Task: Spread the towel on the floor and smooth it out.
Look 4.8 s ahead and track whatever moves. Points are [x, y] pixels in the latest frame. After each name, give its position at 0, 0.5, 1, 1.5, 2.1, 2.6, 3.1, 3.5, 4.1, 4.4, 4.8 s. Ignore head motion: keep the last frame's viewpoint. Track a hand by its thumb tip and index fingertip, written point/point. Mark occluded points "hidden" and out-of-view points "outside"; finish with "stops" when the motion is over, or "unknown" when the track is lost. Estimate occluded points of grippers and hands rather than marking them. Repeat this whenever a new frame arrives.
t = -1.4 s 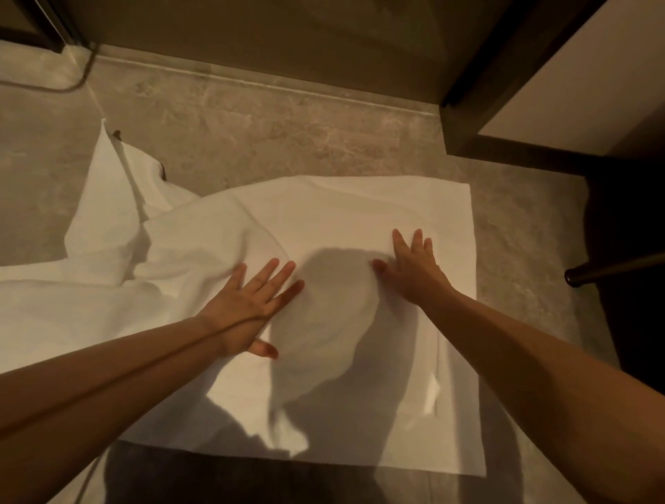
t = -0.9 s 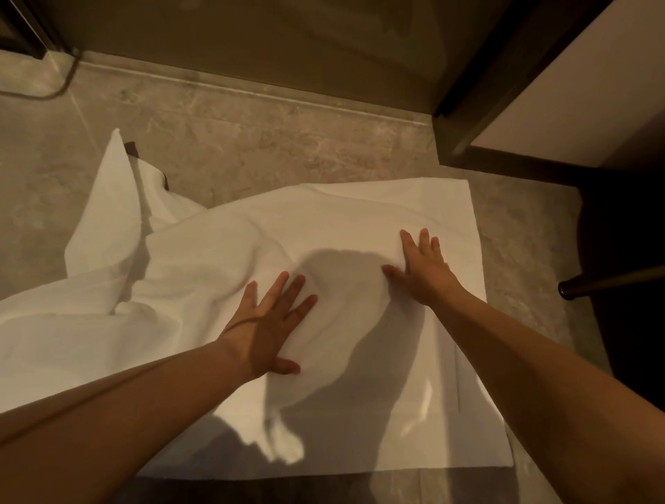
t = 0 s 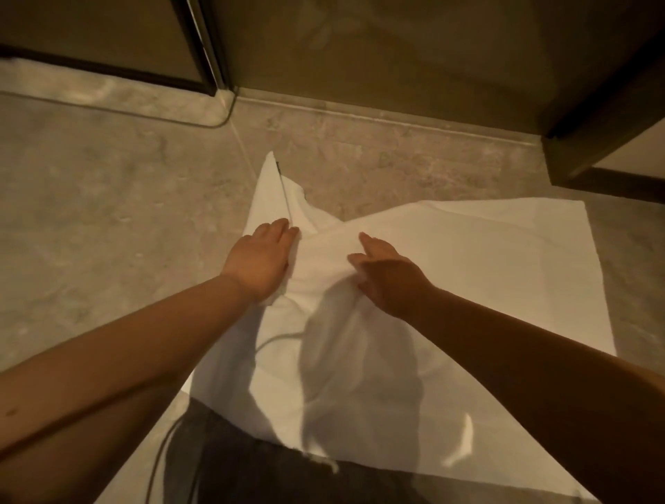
white towel: [400, 330] [394, 332] [389, 328] [392, 323] [384, 313] [374, 304] [370, 302] [367, 314] [376, 318] [379, 323] [384, 323]
left hand: [281, 255]/[291, 225] [264, 258]/[280, 236] [257, 249]/[256, 234] [281, 245]/[283, 219] [275, 246]/[276, 201] [285, 277]/[272, 220] [254, 267]/[249, 225] [218, 277]/[229, 241] [280, 329]/[278, 270] [298, 345]/[287, 285] [301, 344]/[287, 278]
right hand: [359, 280]/[351, 253] [358, 277]/[340, 222] [364, 265]/[348, 247] [370, 267]/[354, 262] [351, 279]/[357, 223] [347, 254]/[362, 213] [330, 259]/[348, 211] [296, 332]/[294, 278] [361, 331]/[371, 280] [410, 357]/[433, 290] [427, 371]/[446, 294]

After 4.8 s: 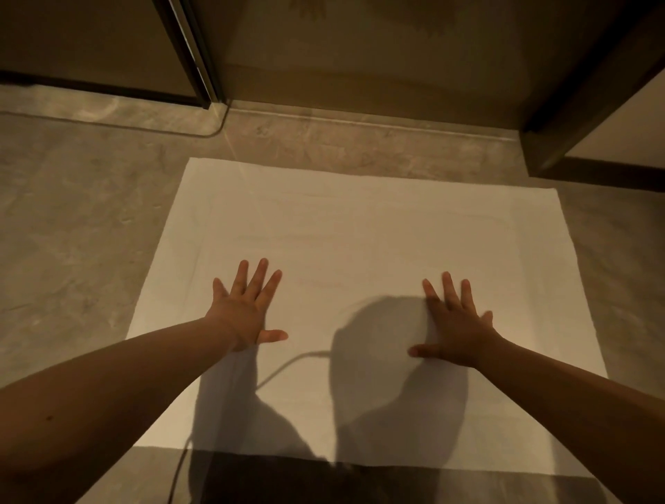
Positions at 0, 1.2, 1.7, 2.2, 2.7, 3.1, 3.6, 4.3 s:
white towel: [364, 308] [351, 285] [343, 283] [349, 281] stops
left hand: [287, 330]/[274, 269] [324, 302]/[318, 251] [337, 305]/[326, 252] [341, 301]/[333, 254] [322, 285]/[316, 248] [352, 288]/[347, 249] [348, 285]/[342, 246] [326, 324]/[324, 267]
right hand: [406, 353]/[425, 281] [397, 324]/[417, 263] [399, 321]/[417, 258] [385, 305]/[403, 256] [431, 287]/[449, 252] [390, 287]/[401, 249] [393, 278]/[412, 238] [400, 322]/[418, 267]

